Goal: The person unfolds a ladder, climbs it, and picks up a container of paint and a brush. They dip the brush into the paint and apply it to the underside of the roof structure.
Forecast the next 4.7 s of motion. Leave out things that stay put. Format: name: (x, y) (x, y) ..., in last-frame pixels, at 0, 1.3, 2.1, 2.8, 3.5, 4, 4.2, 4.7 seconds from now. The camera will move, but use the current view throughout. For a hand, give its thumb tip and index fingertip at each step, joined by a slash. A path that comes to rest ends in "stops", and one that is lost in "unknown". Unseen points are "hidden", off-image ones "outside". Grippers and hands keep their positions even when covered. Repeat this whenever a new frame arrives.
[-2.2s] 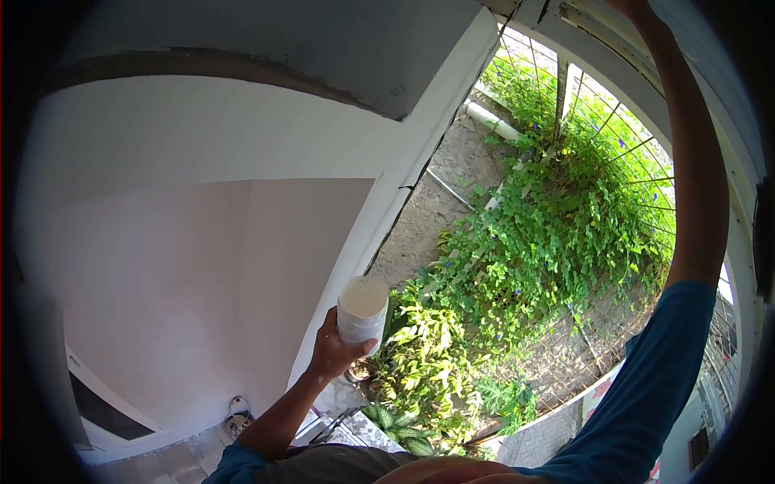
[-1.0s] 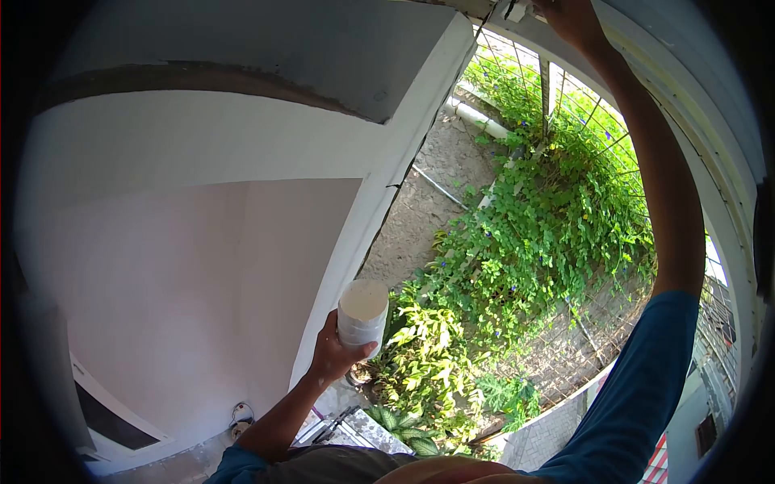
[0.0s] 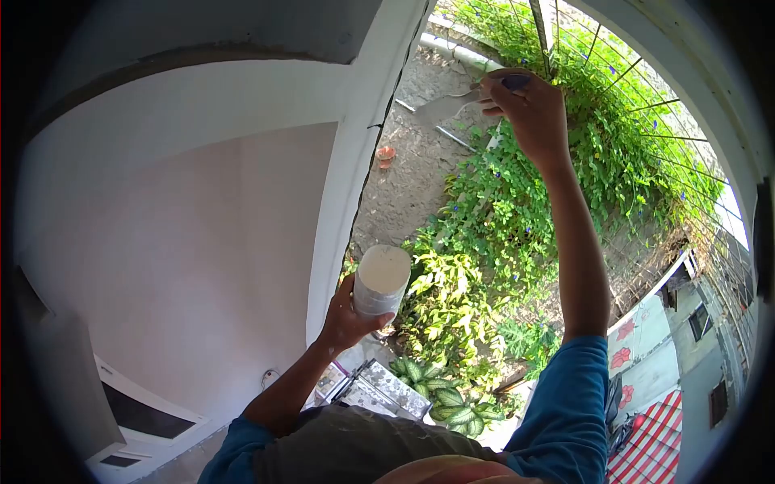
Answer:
white plastic paint container: (380, 282) (434, 318) (431, 314) (429, 311) (428, 304) (425, 300) stops
purple-handled paintbrush: (470, 97) (462, 292) (452, 297) (464, 290) (450, 292) (453, 297) (452, 291) (448, 297)
left hand: (391, 316)/(369, 276) (431, 350)/(423, 302) unknown
right hand: (486, 84)/(481, 82) (455, 293)/(463, 284) (442, 301)/(451, 290) (457, 293)/(462, 280) (450, 300)/(452, 287) (450, 305)/(454, 292) stops

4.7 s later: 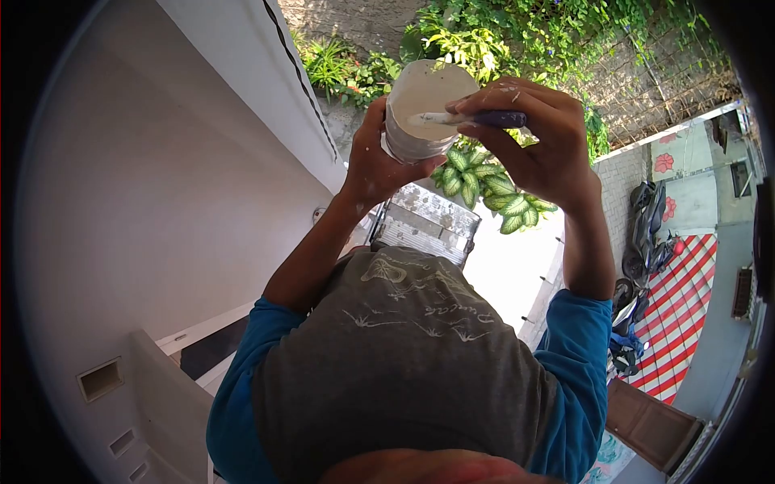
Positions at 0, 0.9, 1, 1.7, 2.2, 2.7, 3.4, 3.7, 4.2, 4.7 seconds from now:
white plastic paint container: (429, 111) (427, 112) (428, 112) (430, 114) (411, 106) (381, 99) outside (235, 25) (196, 96) hidden
purple-handled paintbrush: (464, 119) (440, 111) (441, 110) (463, 98) (494, 61) (492, 20) hidden hidden hidden hidden
left hand: (444, 162)/(408, 101) (446, 165)/(412, 100) (446, 166)/(411, 101) (446, 167)/(409, 97) (430, 155)/(391, 97) (412, 154)/(361, 93) (260, 17)/outside (280, 92)/(231, 21) (237, 146)/(192, 88) unknown
right hand: (464, 131)/(464, 110) (440, 124)/(442, 107) (440, 126)/(441, 112) (462, 114)/(465, 92) (540, 44)/(531, 37) (564, 5)/(546, 3) unknown

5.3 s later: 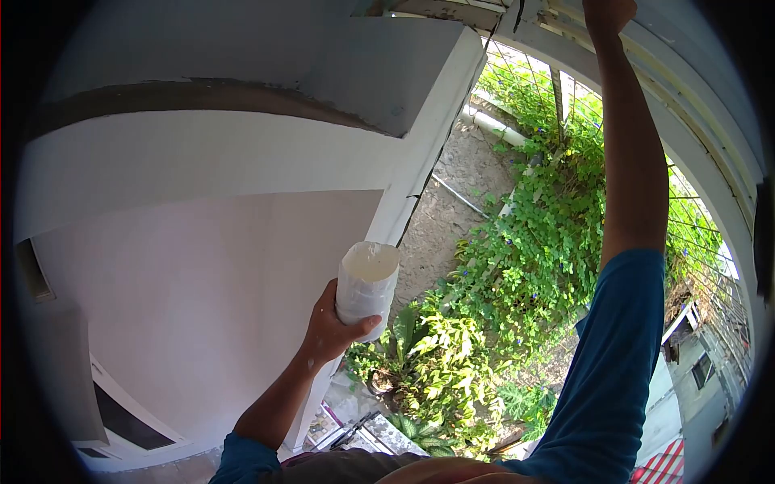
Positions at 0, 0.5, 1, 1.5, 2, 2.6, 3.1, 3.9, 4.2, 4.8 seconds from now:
white plastic paint container: hidden (367, 290) (379, 294) (385, 299) (388, 301) (393, 301) (395, 299) (386, 299) (370, 297) (346, 295)
right hand: outside outside outside/(597, 4) outside outside outside outside outside outside outside

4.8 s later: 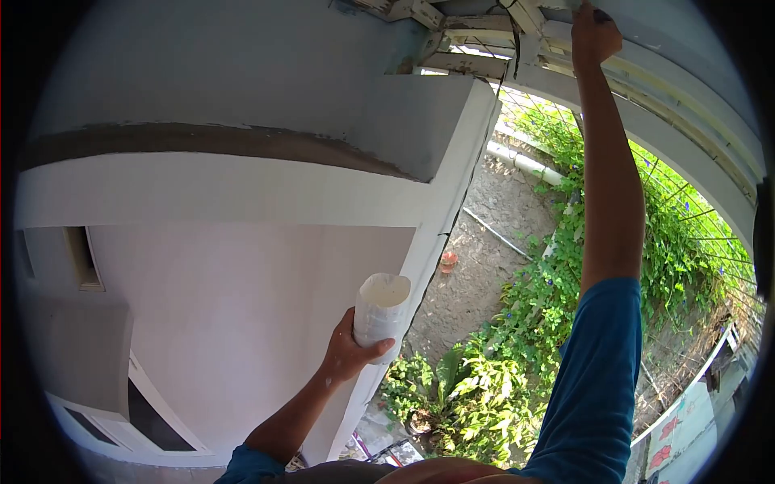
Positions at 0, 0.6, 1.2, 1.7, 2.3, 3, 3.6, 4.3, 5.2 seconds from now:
white plastic paint container: (380, 315) (366, 317) (359, 322) (357, 318) (378, 324) (375, 324) (377, 327) hidden hidden
purple-handled paintbrush: (590, 10) (591, 12) (574, 15) (564, 9) (572, 22) (565, 24) hidden hidden (586, 21)
left hand: (391, 342)/(372, 311) (379, 344)/(357, 312) (375, 348)/(350, 317) (375, 345)/(343, 312) (392, 350)/(368, 321) stops
right hand: (581, 3)/(585, 15) outside/(579, 8) (575, 4)/(577, 10) outside/(567, 2) (573, 12)/(582, 23) (575, 4)/(584, 16) (586, 9)/(581, 24) outside/(572, 9) (583, 10)/(583, 21)

